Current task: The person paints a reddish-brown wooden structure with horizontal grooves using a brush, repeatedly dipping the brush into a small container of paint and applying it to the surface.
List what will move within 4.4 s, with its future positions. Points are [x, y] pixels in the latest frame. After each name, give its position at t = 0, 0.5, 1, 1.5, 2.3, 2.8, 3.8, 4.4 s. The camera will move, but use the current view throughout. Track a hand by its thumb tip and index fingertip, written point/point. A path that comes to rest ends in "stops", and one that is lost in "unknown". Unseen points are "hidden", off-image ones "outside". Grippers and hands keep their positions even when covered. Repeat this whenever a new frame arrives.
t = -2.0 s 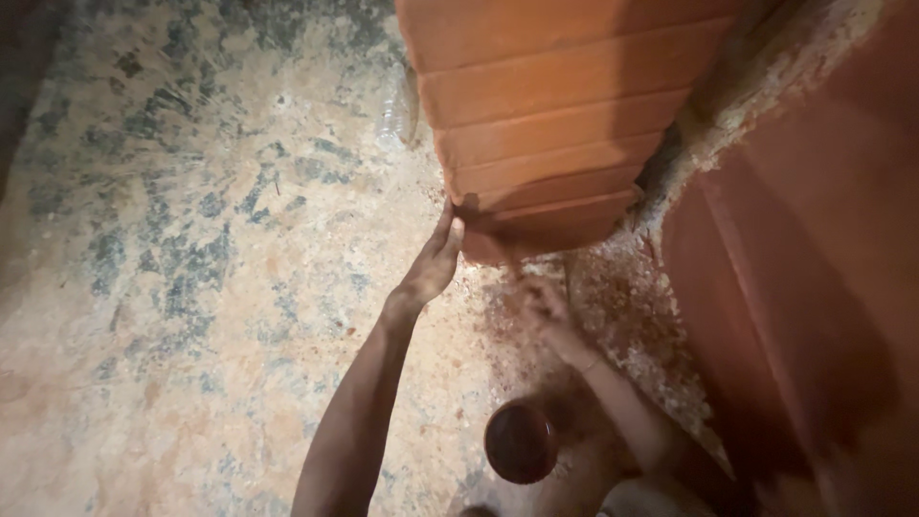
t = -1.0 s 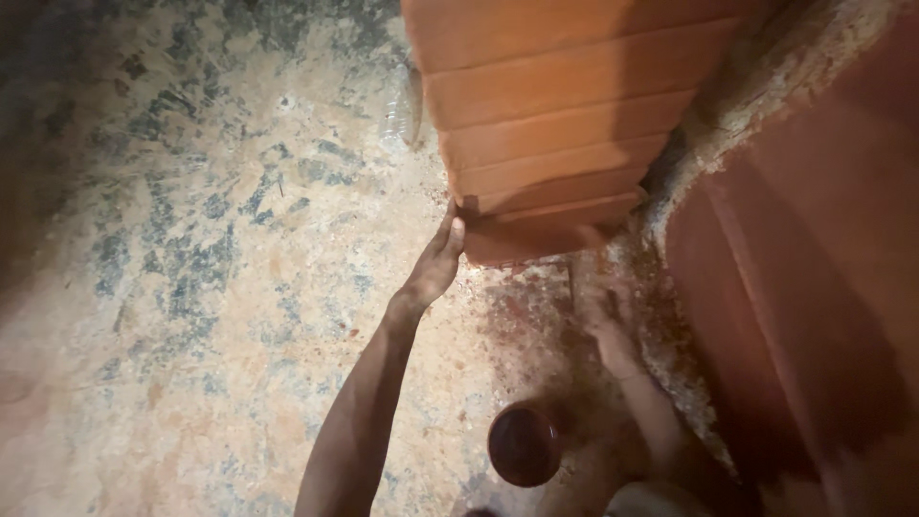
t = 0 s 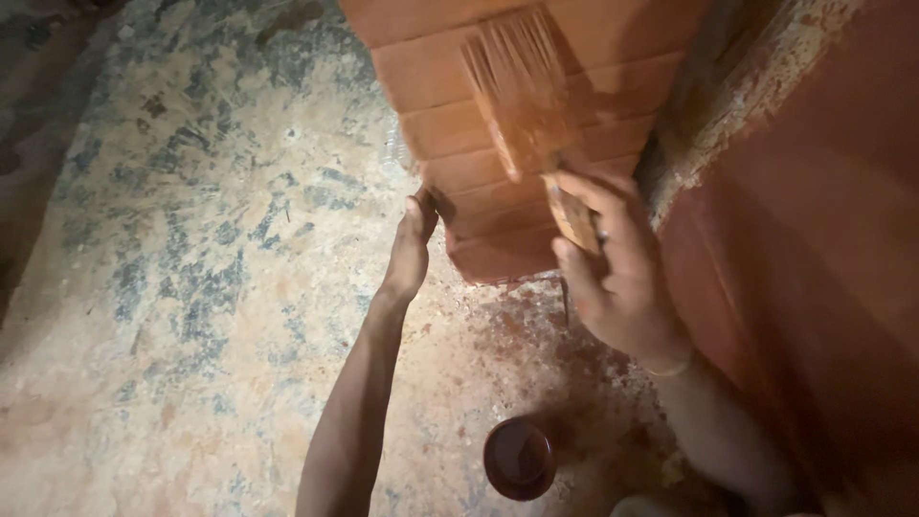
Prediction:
wide paintbrush with wooden handle: [536, 136] [494, 286] [474, 135] [517, 283] [514, 283] [553, 168] [526, 187] [559, 195]
left hand: [406, 200]/[432, 175] [402, 188]/[414, 153] [383, 192]/[422, 156] [382, 190]/[419, 152] [390, 191]/[420, 155] stops
right hand: [567, 243]/[571, 192] [504, 328]/[499, 299] [518, 241]/[509, 175] [527, 317]/[525, 294] [522, 318]/[520, 284] [566, 279]/[573, 202] [543, 268]/[544, 209] [578, 287]/[581, 217]

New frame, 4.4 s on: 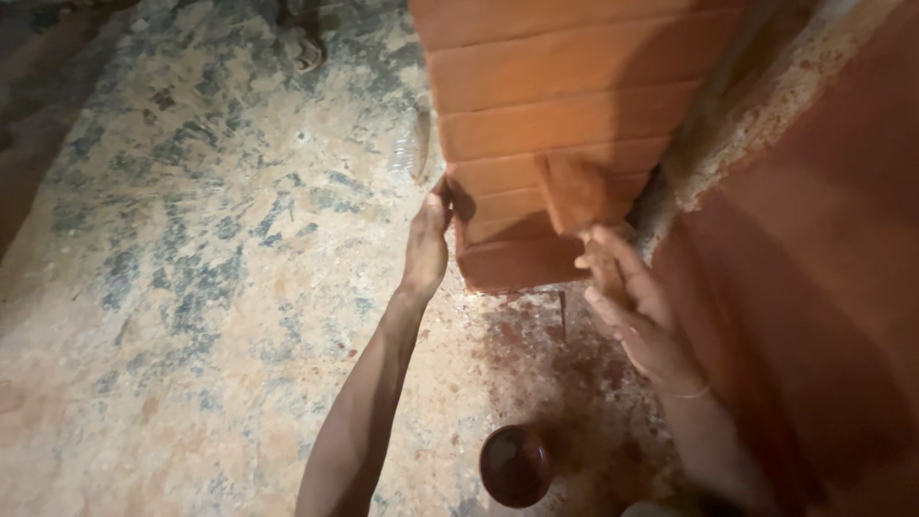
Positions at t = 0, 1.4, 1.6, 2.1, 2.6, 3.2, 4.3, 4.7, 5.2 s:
wide paintbrush with wooden handle: [583, 211] [608, 272] [613, 283] [693, 163] [633, 255] [535, 298] [530, 245] [698, 235] [606, 218]
right hand: [597, 297]/[601, 232] [619, 317]/[615, 292] [621, 321]/[620, 297] [692, 252]/[705, 194] [640, 300]/[639, 268] [531, 315]/[527, 288] [556, 294]/[537, 277] [702, 279]/[684, 265] [618, 279]/[612, 247]

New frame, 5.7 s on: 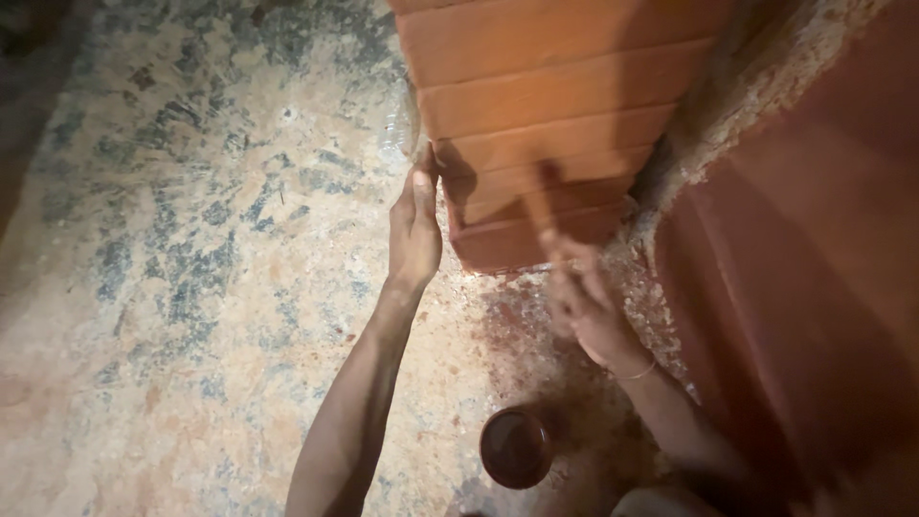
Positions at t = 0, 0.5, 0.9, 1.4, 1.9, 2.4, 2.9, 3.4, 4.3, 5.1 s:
wide paintbrush with wooden handle: [541, 213] [743, 166] [505, 204] [491, 172] [520, 189] [529, 271] [580, 168] [615, 278] [620, 262] [644, 256]
left hand: [419, 171]/[426, 141] [418, 172]/[425, 144] [406, 174]/[424, 138] [393, 170]/[428, 143] [398, 175]/[433, 146] [411, 170]/[425, 146] [413, 171]/[427, 148] [418, 169]/[425, 146] [411, 169]/[423, 140] [434, 223]/[448, 222]
right hand: [566, 278]/[547, 248] [746, 216]/[739, 194] [531, 264]/[521, 219] [509, 251]/[504, 205] [564, 270]/[554, 217] [543, 314]/[538, 284] [596, 278]/[602, 228] [610, 314]/[603, 311] [617, 314]/[624, 289] [631, 307]/[638, 289]

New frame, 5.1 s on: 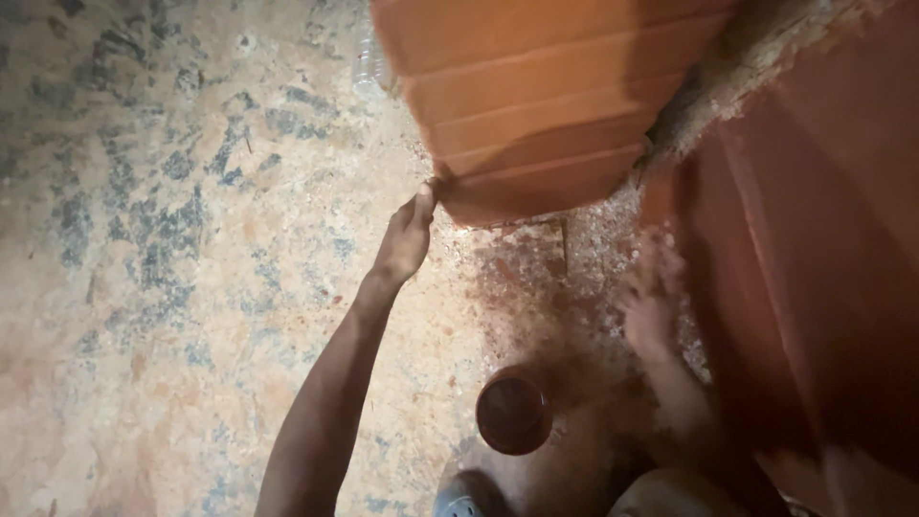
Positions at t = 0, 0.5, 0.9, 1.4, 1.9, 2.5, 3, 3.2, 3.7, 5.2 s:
wide paintbrush with wooden handle: [656, 208] [539, 222] [565, 229] [617, 230] [456, 272] [601, 230] [487, 228] [496, 255] [552, 223] [595, 220]
right hand: [640, 266]/[648, 245] [549, 282]/[557, 255] [549, 286]/[562, 259] [617, 265]/[608, 260] [485, 305]/[485, 274] [596, 267]/[592, 264] [509, 294]/[511, 269] [513, 294]/[513, 268] [557, 292]/[564, 268] [602, 281]/[606, 263]

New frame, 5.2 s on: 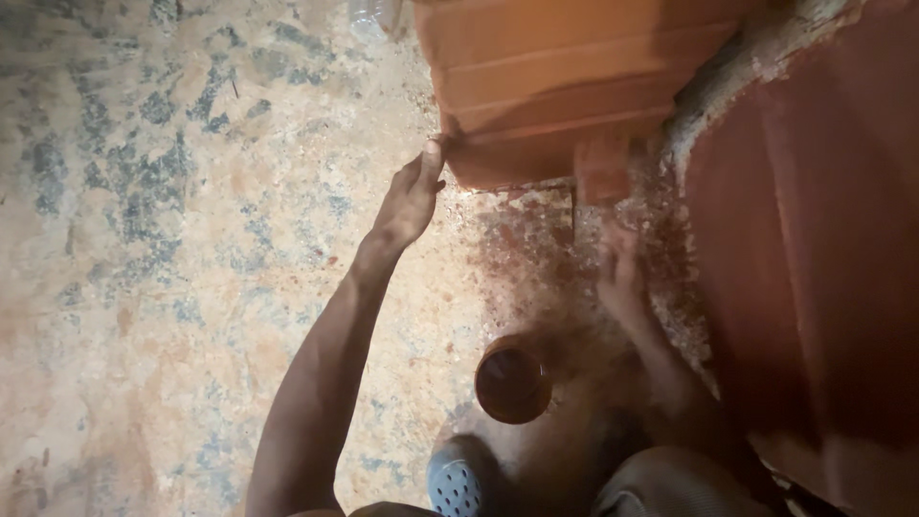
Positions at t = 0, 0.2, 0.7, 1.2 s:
wide paintbrush with wooden handle: [605, 184] [579, 207] [581, 174] [543, 184]
right hand: [607, 248]/[613, 230] [583, 250]/[587, 233] [584, 248]/[592, 233] [564, 257]/[568, 229]

